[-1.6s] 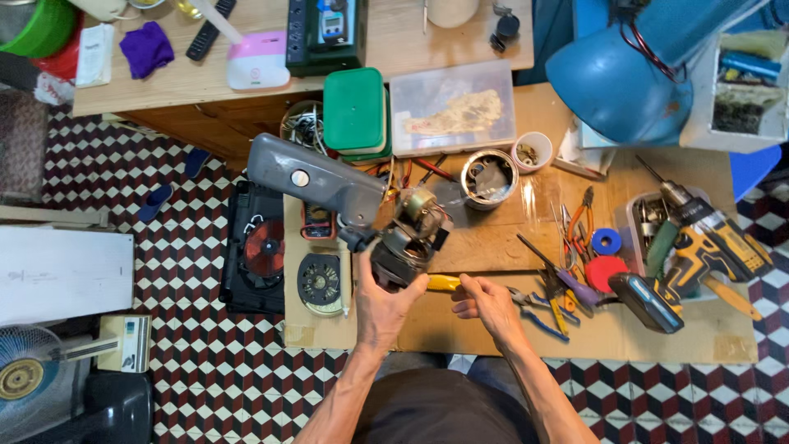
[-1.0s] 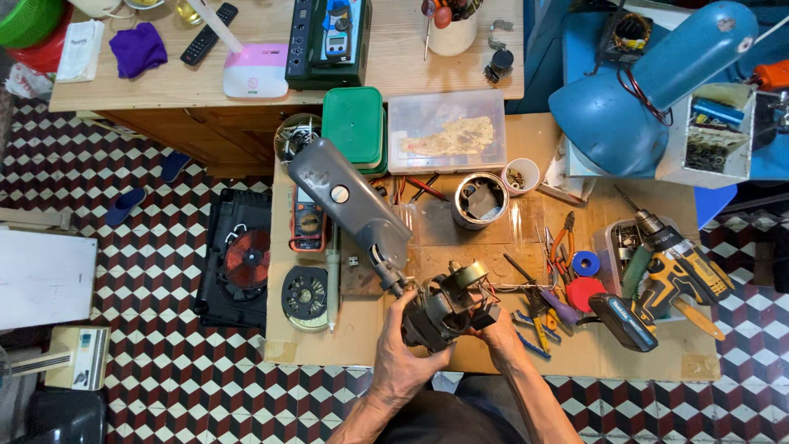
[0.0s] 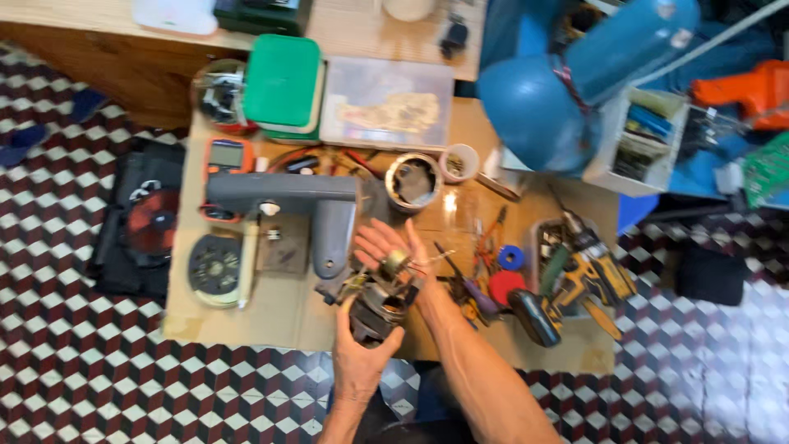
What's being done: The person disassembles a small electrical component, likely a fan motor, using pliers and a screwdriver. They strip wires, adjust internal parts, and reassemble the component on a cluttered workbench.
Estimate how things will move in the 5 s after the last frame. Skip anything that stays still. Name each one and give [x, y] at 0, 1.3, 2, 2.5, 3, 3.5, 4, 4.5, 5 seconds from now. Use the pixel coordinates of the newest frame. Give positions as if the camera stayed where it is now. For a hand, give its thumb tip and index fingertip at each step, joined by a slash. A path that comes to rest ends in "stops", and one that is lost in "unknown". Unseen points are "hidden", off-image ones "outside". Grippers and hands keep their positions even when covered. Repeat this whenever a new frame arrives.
fan motor body with shaft: [372, 318] [411, 268] [407, 271] [407, 271] [411, 271] [412, 273] [408, 270] stops
metal motor end housing with capacitor: [394, 277] [424, 244] [416, 246] [417, 246] [420, 247] [420, 250] [418, 245] stops
gray plastic fan stand: [302, 200] [336, 184] stops
yellow and black cordless drill: [577, 281] [653, 355] [576, 316] stops
purple-handled screwdriver: [478, 296] [478, 296] [478, 296] [486, 255] [527, 227] stops
orange utility knife: hidden hidden hidden hidden hidden [479, 270] [493, 262] [493, 279] [536, 291]
yellow-handled pliers: [466, 305] [466, 305] [466, 305] [466, 305] [466, 305] [466, 305] [466, 305] [466, 305] [461, 285]
left hand: [401, 329]/[360, 294] [434, 278]/[394, 256] [429, 277]/[389, 257] [429, 280]/[389, 260] [433, 280]/[392, 258] [436, 281]/[392, 261] [428, 278]/[390, 255] stops
right hand: [414, 221]/[375, 221] [597, 350]/[601, 356] [523, 318]/[526, 313] [478, 268]/[484, 263] [486, 303]/[489, 292] [466, 286]/[478, 294] [496, 285]/[505, 290] [498, 298]/[495, 294] [475, 303]/[462, 282]

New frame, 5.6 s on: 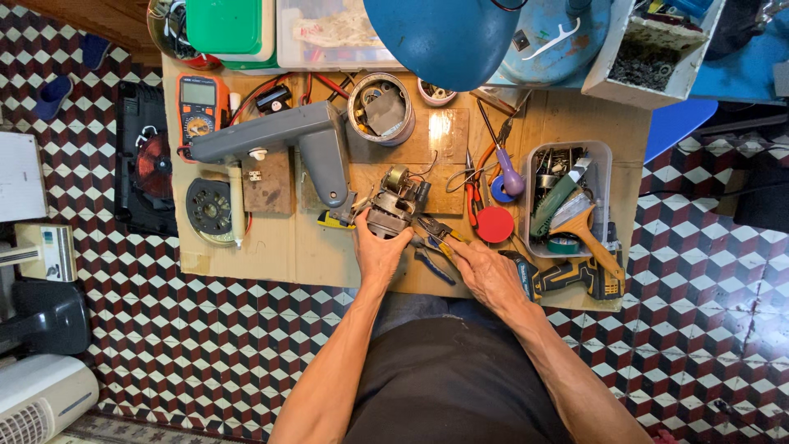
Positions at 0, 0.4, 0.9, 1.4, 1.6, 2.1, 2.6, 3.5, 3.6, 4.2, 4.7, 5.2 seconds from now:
fan motor body with shaft: [385, 221] [385, 222] [385, 221] [388, 220] [387, 219] [387, 222] [381, 220] [372, 227] stops
yellow-handled pliers: [443, 237] [444, 240] [444, 238] [446, 239] [446, 240] [446, 246] [442, 248] [433, 251] stops
right hand: [457, 257]/[449, 239] [467, 250]/[459, 234] [459, 257]/[451, 241] [461, 260]/[452, 241] [472, 261]/[455, 236] [482, 255]/[463, 234] [421, 191]/[427, 201] [384, 190]/[391, 189] [384, 189]/[390, 188] [389, 180]/[393, 181] [388, 177]/[395, 182] [394, 176]/[406, 180]

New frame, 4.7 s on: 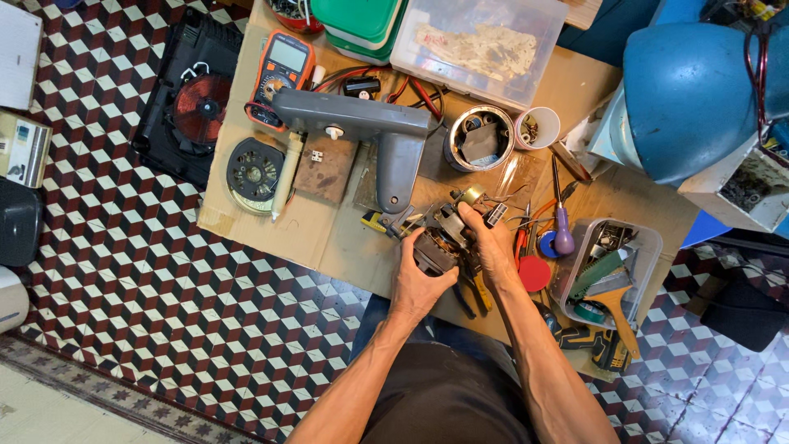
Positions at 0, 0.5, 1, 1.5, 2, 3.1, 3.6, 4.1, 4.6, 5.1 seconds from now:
fan motor body with shaft: [434, 254] [436, 254] [432, 254] [432, 253] [428, 249] [430, 230] [427, 239] stops
metal motor end housing with capacitor: [461, 220] [465, 218] [464, 218] [488, 212] [516, 234] [515, 241] [516, 240] [484, 274] [476, 277] [465, 275]
left hand: [456, 270]/[423, 227] [459, 270]/[424, 227] [456, 269]/[419, 227] [451, 270]/[420, 229] [449, 265]/[416, 225] [451, 246]/[410, 207] [433, 270]/[413, 242] [458, 265]/[470, 262] [459, 267]/[470, 264] [443, 258]/[469, 264]
right hand: [467, 208]/[460, 211] [468, 207]/[466, 211] [467, 205]/[463, 213] [505, 184]/[483, 194] [539, 219]/[503, 222] [536, 229]/[493, 236] [538, 221]/[494, 234] [483, 263]/[483, 257] [467, 282]/[498, 243] [511, 259]/[494, 257]

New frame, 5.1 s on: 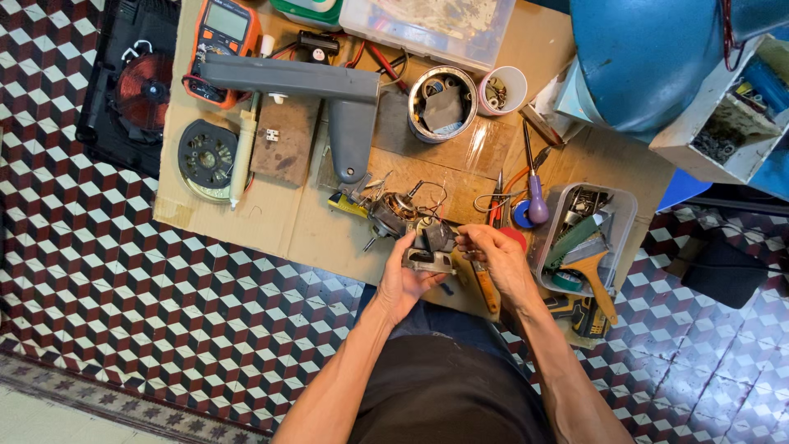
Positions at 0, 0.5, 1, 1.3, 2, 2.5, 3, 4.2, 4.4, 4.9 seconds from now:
metal motor end housing with capacitor: [432, 249] [427, 251] [426, 251] [426, 250] [431, 256] [429, 254] [428, 252] [428, 247] [433, 244] [448, 242]
right hand: [477, 230]/[461, 230] [448, 232]/[442, 226] [448, 236]/[443, 226] [446, 234]/[440, 228] [456, 240]/[456, 230] [451, 242]/[445, 236] [449, 242]/[446, 240] [458, 230]/[449, 230] [467, 239]/[465, 231] [437, 259]/[468, 237]

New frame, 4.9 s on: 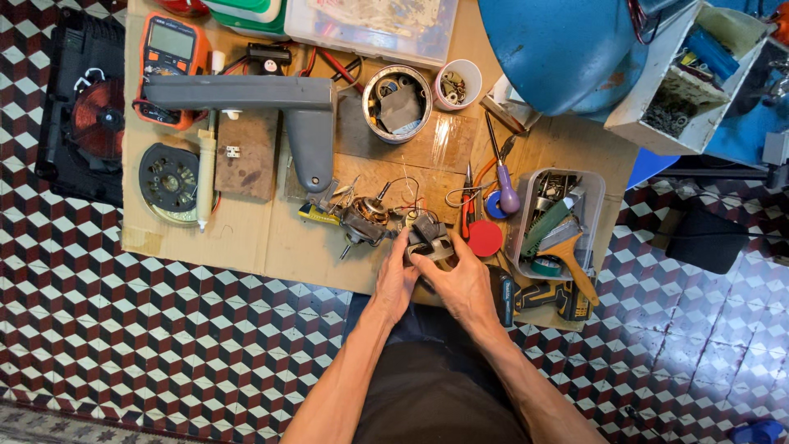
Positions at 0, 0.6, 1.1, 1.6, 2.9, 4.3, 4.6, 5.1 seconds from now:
metal motor end housing with capacitor: [429, 241] [415, 242] [404, 245] [409, 245] [384, 228] [416, 221] [420, 226] [423, 228]
left hand: [401, 232]/[423, 228] [389, 224]/[413, 223] [378, 224]/[414, 227] [385, 228]/[410, 230] [384, 212]/[391, 222] [438, 232]/[410, 219] stops
right hand: [416, 259]/[449, 234] [442, 265]/[467, 233] [497, 230]/[512, 212] [477, 246]/[487, 233] [435, 279]/[446, 261] [437, 215]/[443, 210] [430, 227]/[442, 215] [451, 220]/[458, 210]

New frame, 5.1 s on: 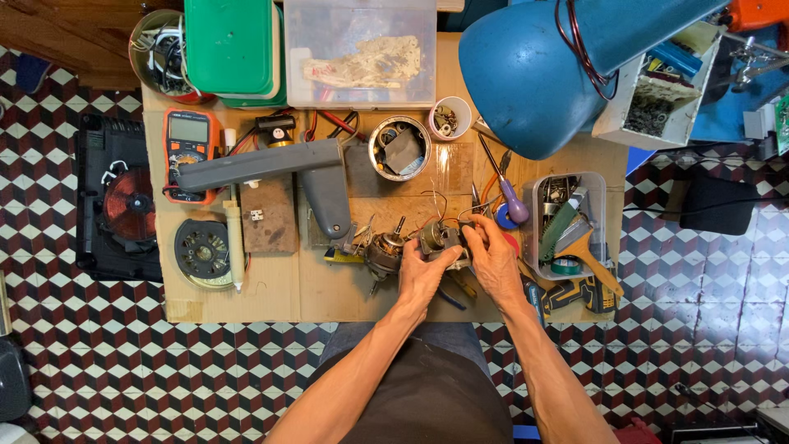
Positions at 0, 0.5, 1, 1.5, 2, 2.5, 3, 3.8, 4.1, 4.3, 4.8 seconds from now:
metal motor end housing with capacitor: [441, 243] [448, 246] [445, 246] [440, 241] [434, 244] [432, 260] [419, 272] [401, 267] [402, 269] [399, 275] [396, 275]
purple-handled screwdriver: [513, 202] [513, 202] [513, 202] [513, 202] [513, 202] [490, 205] [435, 244] stops
orange-handled wire cutters: [497, 176] [497, 176] [497, 176] [497, 176] [497, 176] [497, 176] [490, 215] [478, 281] [463, 277] [463, 268] [458, 249]
left hand: [458, 250]/[428, 240] [460, 255]/[436, 241] [459, 253]/[436, 244] [442, 251]/[439, 244] [432, 232]/[428, 235] [417, 249]/[428, 246] [407, 263]/[416, 257] [394, 252]/[410, 256] [398, 259]/[406, 256] [398, 264]/[404, 257] [395, 270]/[403, 261]
right hand: [467, 232]/[471, 220] [477, 224]/[470, 219] [469, 233]/[474, 220] [436, 246]/[456, 226] [472, 223]/[453, 222] [488, 209]/[499, 208] [493, 164]/[513, 154] [470, 289]/[468, 271] [462, 283]/[461, 271] [464, 280]/[464, 263] [469, 260]/[467, 260]

